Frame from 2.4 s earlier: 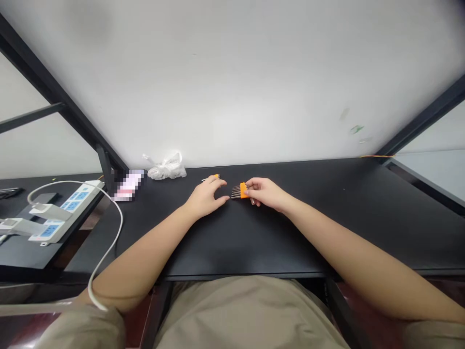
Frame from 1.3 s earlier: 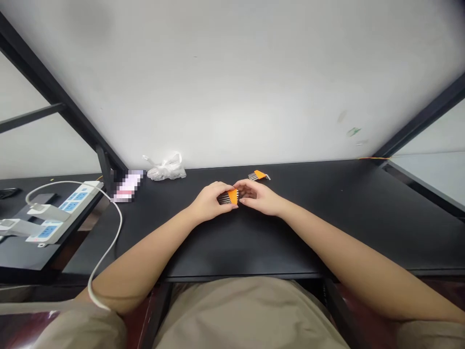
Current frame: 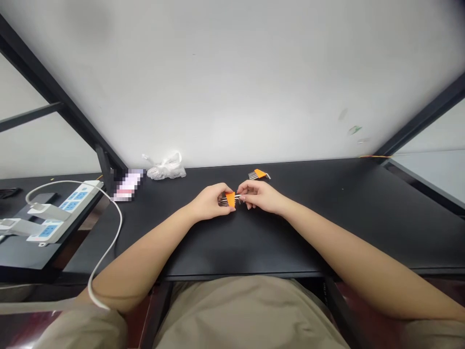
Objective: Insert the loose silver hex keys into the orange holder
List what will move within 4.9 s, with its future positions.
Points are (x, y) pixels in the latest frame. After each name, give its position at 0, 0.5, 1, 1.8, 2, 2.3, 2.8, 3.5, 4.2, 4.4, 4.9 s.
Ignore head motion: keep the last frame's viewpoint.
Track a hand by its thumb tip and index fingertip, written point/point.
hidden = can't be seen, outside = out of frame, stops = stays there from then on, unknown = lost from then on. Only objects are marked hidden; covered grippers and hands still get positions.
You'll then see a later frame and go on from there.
orange hex key holder: (230, 200) (225, 197) (233, 195) (227, 194) (225, 194) (226, 195) (215, 187) stops
long silver hex key: (237, 196) (244, 190) hidden hidden hidden hidden hidden hidden (243, 199) (244, 199) (247, 196)
bunch of silver hex keys: (223, 202) (219, 200) (228, 199) (237, 193) (236, 193) (237, 193) (246, 186) (241, 199) (245, 207) stops
left hand: (234, 210)/(232, 197) (229, 206)/(227, 194) (237, 207)/(236, 192) (230, 203)/(227, 191) (229, 204)/(226, 190) (232, 205)/(230, 188) (223, 195)/(220, 182) stops
right hand: (240, 198)/(239, 195) (253, 189)/(252, 190) (237, 202)/(238, 209) (241, 194)/(243, 199) (240, 193)/(242, 198) (242, 193)/(244, 199) (249, 185)/(252, 190) (246, 199)/(251, 203) (252, 196)/(257, 204) (251, 194)/(258, 204) (259, 198)/(262, 199)

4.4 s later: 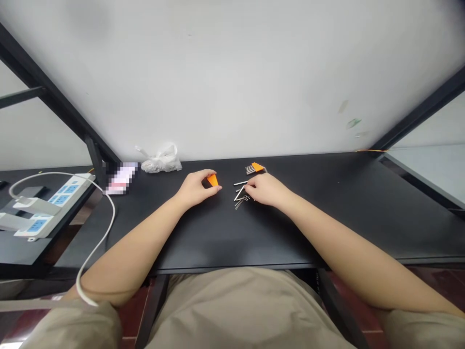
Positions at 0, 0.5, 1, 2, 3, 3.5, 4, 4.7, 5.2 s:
left hand: (220, 188)/(218, 175) (220, 189)/(218, 176) (221, 190)/(219, 177) (221, 191)/(220, 177) (222, 192)/(220, 178) (222, 192)/(220, 177) (222, 192)/(220, 178) (222, 192)/(221, 176) (225, 197)/(225, 168)
right hand: (248, 188)/(254, 197) (255, 191)/(258, 193) (255, 198)/(254, 199) (244, 203)/(237, 187) (248, 192)/(244, 190) (246, 203)/(239, 197) (249, 197)/(240, 195) (259, 192)/(257, 192) (250, 181)/(246, 182)

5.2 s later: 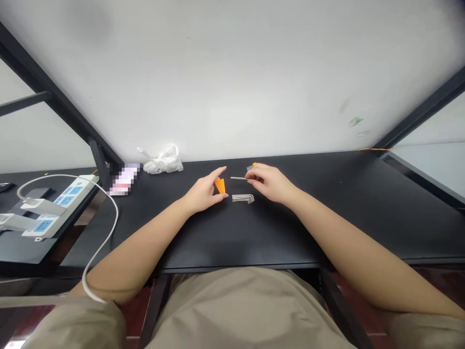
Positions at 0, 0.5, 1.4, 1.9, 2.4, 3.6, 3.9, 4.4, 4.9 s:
orange hex key holder: (220, 186) (219, 187) (222, 191) (222, 189) (223, 191) (227, 195) (227, 197) (221, 205) (220, 202)
largest silver hex key: (240, 178) (234, 181) (234, 182) (234, 182) (234, 183) (230, 184) hidden hidden hidden
left hand: (226, 197)/(226, 168) (227, 197)/(227, 170) (231, 202)/(231, 175) (230, 200)/(230, 172) (232, 202)/(232, 178) (235, 206)/(235, 184) (228, 181)/(230, 187) (230, 181)/(230, 194) (226, 175)/(228, 188)
right hand: (251, 181)/(247, 182) (247, 184)/(241, 185) (248, 184)/(241, 185) (248, 183)/(240, 185) (249, 183)/(241, 185) (244, 192)/(233, 194) (244, 191)/(230, 193) (241, 197)/(222, 198) (243, 197)/(226, 196)

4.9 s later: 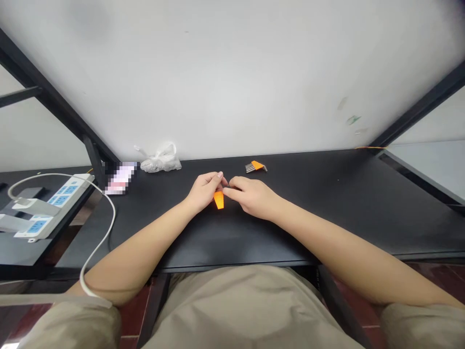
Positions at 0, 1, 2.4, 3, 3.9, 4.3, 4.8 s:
orange hex key holder: (219, 200) (218, 202) (224, 183) (223, 182) (225, 183) (227, 187) (225, 184)
long silver hex key: hidden hidden (239, 194) (245, 187) (236, 180) (235, 184) (223, 181)
left hand: (224, 173)/(227, 186) (224, 174)/(228, 188) (231, 194)/(229, 177) (229, 193)/(227, 174) (230, 193)/(229, 176) (233, 200)/(232, 181) (231, 195)/(231, 177)
right hand: (242, 195)/(225, 194) (240, 196)/(224, 198) (249, 190)/(246, 191) (256, 193)/(256, 192) (247, 182)/(240, 183) (245, 186)/(236, 186) (250, 192)/(248, 194)

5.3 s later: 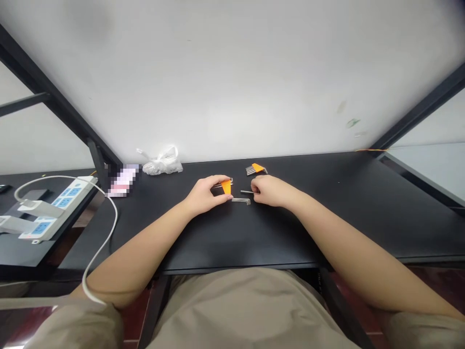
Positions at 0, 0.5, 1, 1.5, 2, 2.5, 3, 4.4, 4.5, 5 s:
medium silver hex key: (247, 192) (237, 186) (236, 185) (237, 185) (227, 190) (222, 185) hidden hidden hidden hidden
small silver hex key: hidden hidden hidden hidden hidden hidden hidden (247, 196) (247, 195) (237, 189)
right hand: (258, 196)/(257, 195) (247, 189)/(242, 190) (248, 188)/(243, 190) (248, 187)/(242, 189) (241, 195)/(236, 193) (250, 199)/(248, 200) (254, 201)/(252, 201) (258, 205)/(258, 204) (258, 203)/(259, 202) (248, 194)/(240, 194)

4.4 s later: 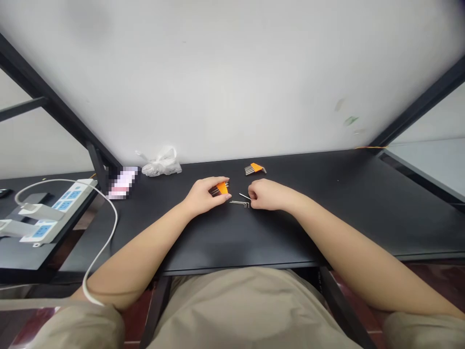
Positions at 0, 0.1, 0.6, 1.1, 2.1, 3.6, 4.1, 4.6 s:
small silver hex key: (246, 196) (246, 194) (235, 189) (235, 190) (235, 191) hidden hidden hidden
right hand: (256, 204)/(257, 204) (257, 202)/(258, 201) (246, 193)/(239, 194) (246, 193)/(238, 194) (246, 193)/(237, 194) (250, 200)/(249, 203) (251, 196)/(245, 195) (247, 197)/(242, 199)

